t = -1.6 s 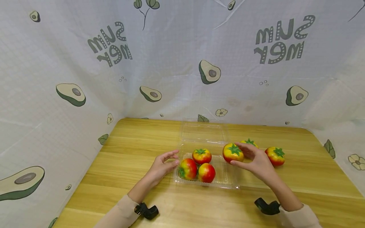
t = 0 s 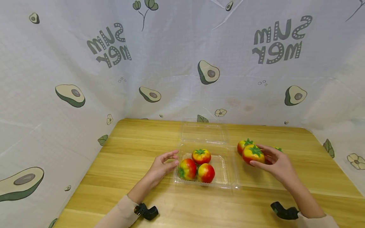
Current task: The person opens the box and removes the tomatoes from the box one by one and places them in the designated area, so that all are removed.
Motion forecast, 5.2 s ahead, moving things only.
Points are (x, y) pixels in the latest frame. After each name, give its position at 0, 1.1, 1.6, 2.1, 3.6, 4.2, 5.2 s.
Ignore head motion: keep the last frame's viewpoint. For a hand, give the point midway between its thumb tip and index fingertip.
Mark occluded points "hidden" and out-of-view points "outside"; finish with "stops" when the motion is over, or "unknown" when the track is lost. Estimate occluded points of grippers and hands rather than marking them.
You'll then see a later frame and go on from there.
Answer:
red and yellow tomato: (253, 155) (278, 154) (289, 152) (298, 152) (301, 156) (299, 157) (300, 159)
right hand: (262, 154) (288, 152) (299, 149) (309, 147) (312, 150) (311, 151) (310, 153)

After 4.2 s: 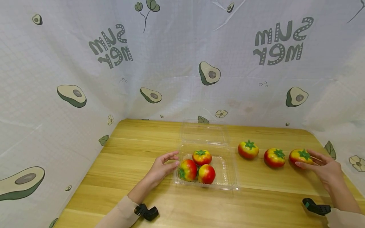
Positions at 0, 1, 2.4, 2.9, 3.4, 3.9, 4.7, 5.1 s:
right hand: (313, 152) (311, 154) (309, 148) (289, 148) (272, 151) (249, 158) (218, 169) (214, 170)

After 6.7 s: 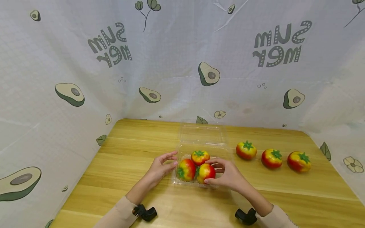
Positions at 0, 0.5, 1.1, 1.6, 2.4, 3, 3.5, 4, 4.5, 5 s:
red and yellow tomato: (206, 174) (207, 172) (210, 170) (211, 168) (222, 165) (234, 163) (241, 163) (246, 165) (248, 168) (249, 170)
right hand: (212, 173) (215, 172) (218, 168) (220, 168) (234, 165) (247, 164) (253, 165) (259, 167) (262, 170) (263, 172)

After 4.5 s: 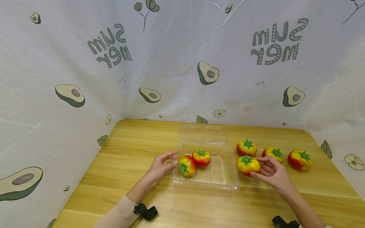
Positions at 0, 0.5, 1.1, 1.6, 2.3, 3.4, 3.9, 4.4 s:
red and yellow tomato: (248, 166) (250, 168) (250, 169) (249, 170) (250, 171) (252, 173) (251, 176) (256, 178)

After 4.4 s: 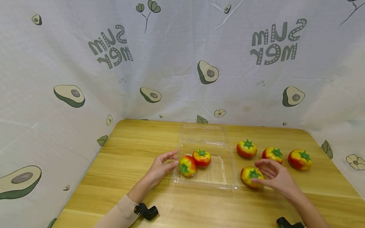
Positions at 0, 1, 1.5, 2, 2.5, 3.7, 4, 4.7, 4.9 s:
right hand: (263, 171) (240, 154) (227, 158) (217, 157) (213, 157) (211, 160) (212, 160) (215, 159) (216, 159)

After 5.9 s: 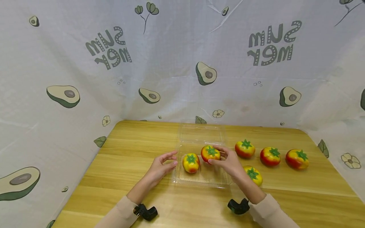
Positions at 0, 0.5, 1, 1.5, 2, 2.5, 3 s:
red and yellow tomato: (210, 154) (215, 154) (221, 153) (229, 151) (240, 148) (252, 151) (259, 158)
right hand: (218, 154) (222, 153) (229, 151) (238, 150) (249, 147) (262, 151) (268, 156)

